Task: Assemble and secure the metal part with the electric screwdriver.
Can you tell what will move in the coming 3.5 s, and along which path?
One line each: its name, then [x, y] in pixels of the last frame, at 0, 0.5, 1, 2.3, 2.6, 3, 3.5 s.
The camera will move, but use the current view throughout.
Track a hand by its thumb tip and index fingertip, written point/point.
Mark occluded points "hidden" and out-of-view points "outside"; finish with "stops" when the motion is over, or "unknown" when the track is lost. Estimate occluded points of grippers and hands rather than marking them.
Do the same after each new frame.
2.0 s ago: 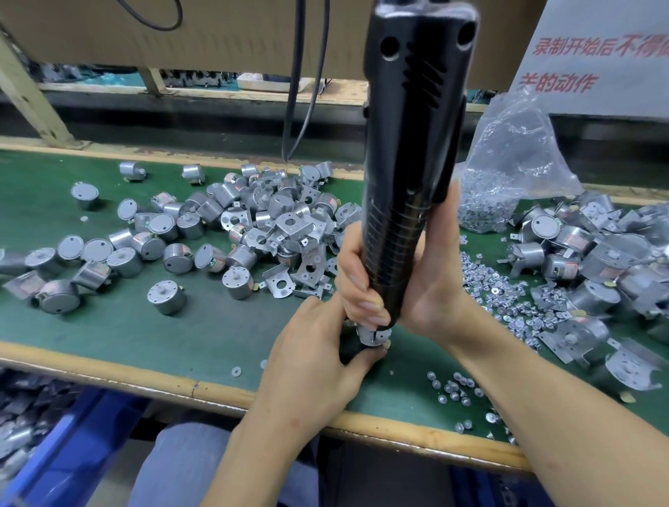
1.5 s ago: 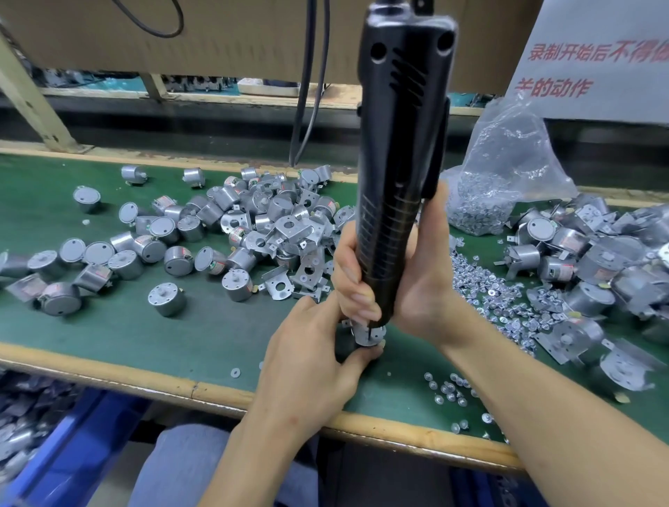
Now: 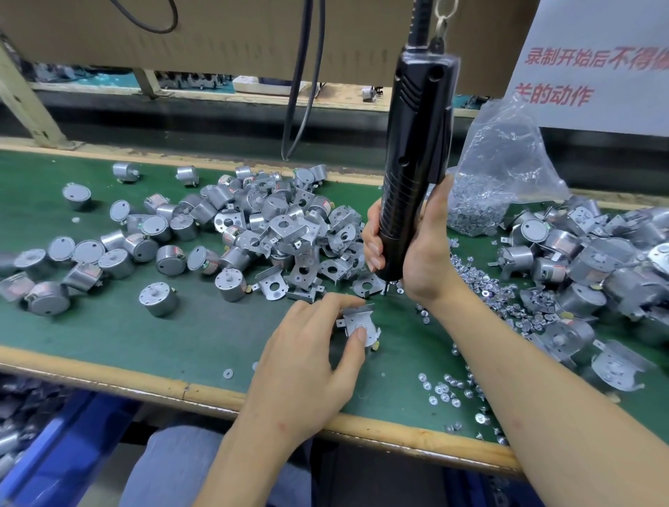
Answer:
black electric screwdriver: [415, 162] [411, 159] [411, 160] [432, 134] [406, 145] [402, 146] [392, 151]
left hand: [363, 330]/[365, 304] [362, 331]/[363, 304] [370, 339]/[365, 307] [375, 349]/[361, 309] stops
right hand: [442, 174]/[368, 232] [444, 167]/[369, 240] [443, 169]/[369, 238] [471, 154]/[371, 236] [447, 167]/[351, 241] [439, 170]/[347, 239] [427, 172]/[340, 243]

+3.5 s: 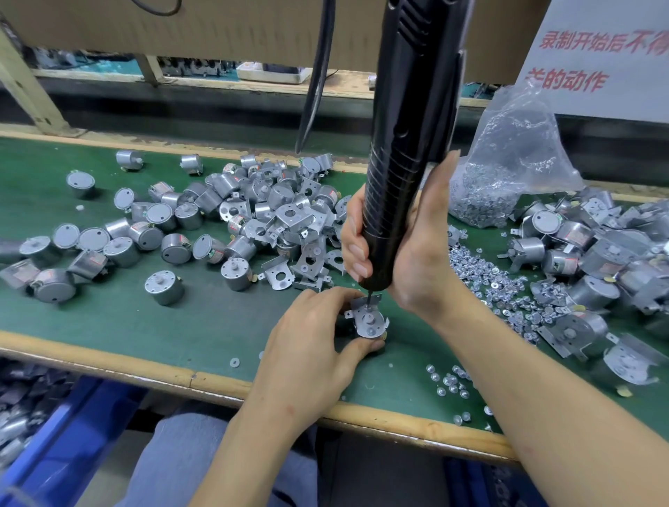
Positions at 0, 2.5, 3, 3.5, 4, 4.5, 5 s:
black electric screwdriver: [408, 134] hidden [433, 131] [451, 135] [443, 147] [440, 146] [447, 139]
round silver motor: [236, 273] [236, 273] [235, 272] [276, 273] [382, 322] stops
left hand: [385, 339]/[367, 295] outside [244, 269]/[222, 257] [285, 274]/[273, 257] [390, 334]/[381, 303] [401, 335]/[381, 297] [402, 334]/[380, 291]

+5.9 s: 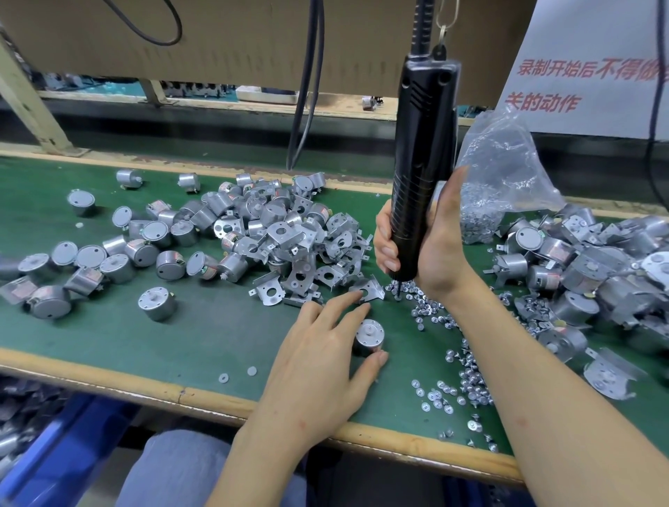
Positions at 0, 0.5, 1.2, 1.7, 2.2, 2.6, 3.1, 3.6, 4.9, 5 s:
black electric screwdriver: [422, 165] [423, 166] [416, 167] [418, 167] [417, 165] [418, 166] [418, 165] [418, 165] [450, 141] [450, 143]
flat metal bracket: [368, 290] [366, 290] [323, 319] [328, 327] [332, 333] [341, 338] [341, 338] [341, 338] [369, 332] [370, 332]
left hand: [387, 348]/[369, 298] [387, 350]/[367, 304] [324, 335]/[326, 344] [322, 344]/[329, 314] [341, 345]/[345, 305] [378, 350]/[362, 326] [381, 355]/[363, 330] [377, 356]/[364, 325] [377, 349]/[372, 312] [378, 349]/[374, 311]
right hand: [456, 172]/[387, 240] [455, 175]/[388, 238] [448, 175]/[381, 239] [451, 175]/[385, 240] [451, 175]/[381, 233] [451, 176]/[382, 232] [450, 177]/[383, 236] [452, 175]/[381, 234] [482, 154]/[396, 230] [483, 155]/[397, 230]

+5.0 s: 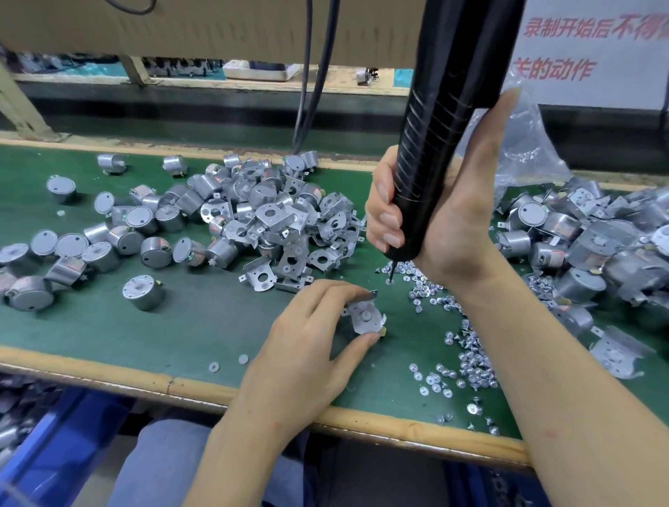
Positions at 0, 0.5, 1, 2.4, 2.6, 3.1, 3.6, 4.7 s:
black electric screwdriver: [447, 105] [417, 131] [397, 133] [405, 130] [406, 129] [393, 140] [388, 140] [430, 103]
left hand: [373, 333]/[369, 294] [373, 332]/[364, 302] [373, 330]/[360, 307] [375, 330]/[360, 305] [374, 329]/[359, 305] [381, 337]/[365, 305] [376, 334]/[363, 309] [383, 332]/[371, 296]
right hand: [485, 118]/[390, 206] [459, 107]/[369, 249] [435, 138]/[357, 259] [437, 138]/[362, 258] [434, 139]/[363, 261] [426, 145]/[355, 271] [405, 146]/[349, 280] [473, 119]/[385, 216]

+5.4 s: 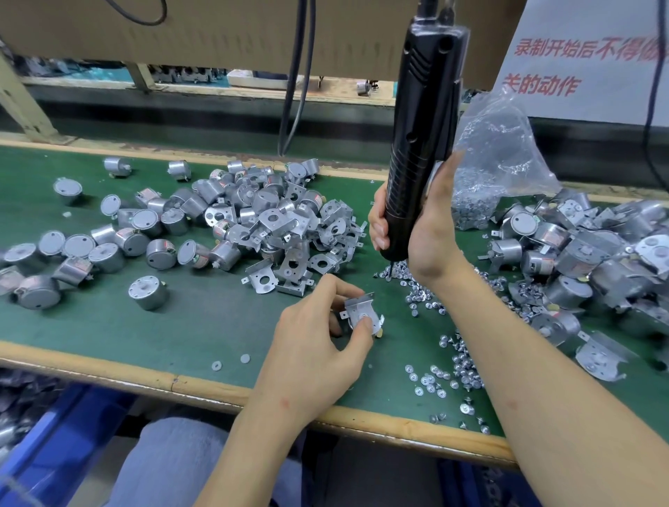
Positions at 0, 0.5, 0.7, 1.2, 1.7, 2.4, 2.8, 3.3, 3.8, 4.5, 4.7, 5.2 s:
black electric screwdriver: [421, 141] [418, 138] [406, 143] [404, 147] [418, 123] [392, 136] [386, 138] [391, 140] [388, 138] [431, 107] [429, 111] [389, 136]
round silver motor: [362, 320] [362, 321] [361, 322] [361, 321] [362, 322] [362, 323] [363, 324] [364, 324] [364, 323] [364, 321] [377, 301] hidden
flat metal bracket: [362, 313] [362, 315] [362, 315] [363, 315] [363, 316] [363, 317] [364, 318] [365, 319] [365, 318] [364, 315] [375, 295] hidden
left hand: [369, 323]/[366, 306] [387, 338]/[367, 305] [380, 338]/[367, 302] [380, 336]/[370, 306] [380, 341]/[367, 306] [381, 342]/[365, 307] [380, 341]/[363, 304] [381, 338]/[363, 302] [380, 337]/[365, 305] [386, 342]/[373, 311] [411, 322]/[390, 289] unknown
right hand: [447, 150]/[374, 211] [450, 151]/[375, 216] [437, 159]/[369, 224] [434, 158]/[363, 224] [443, 148]/[365, 216] [425, 149]/[341, 235] [422, 152]/[340, 241] [419, 159]/[348, 247] [416, 161]/[345, 247] [453, 127]/[381, 193] [455, 128]/[391, 187] [430, 153]/[388, 199]

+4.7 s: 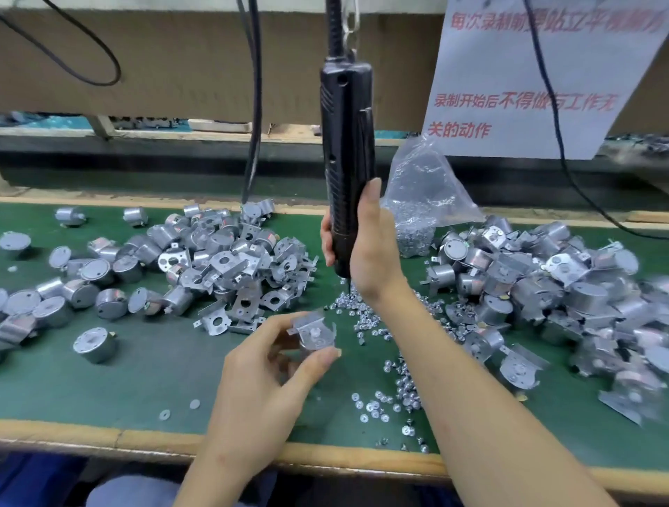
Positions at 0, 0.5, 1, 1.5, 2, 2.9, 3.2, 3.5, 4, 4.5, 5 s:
black electric screwdriver: [347, 165] [326, 181] [304, 175] [291, 180] [306, 174] [327, 189] [325, 186] [321, 189] [320, 192] [318, 190] [305, 193]
round silver motor: [95, 345] [95, 345] [95, 345] [95, 345] [179, 317] [259, 350] [294, 368] [298, 368] stops
right hand: [369, 178]/[323, 229] [363, 195]/[333, 235] [312, 195]/[292, 226] [270, 215]/[274, 223] [282, 199]/[294, 222] [334, 198]/[298, 245] [329, 196]/[298, 239] [323, 197]/[295, 241] [324, 199]/[296, 243] [324, 200]/[292, 246] [313, 205]/[282, 253]

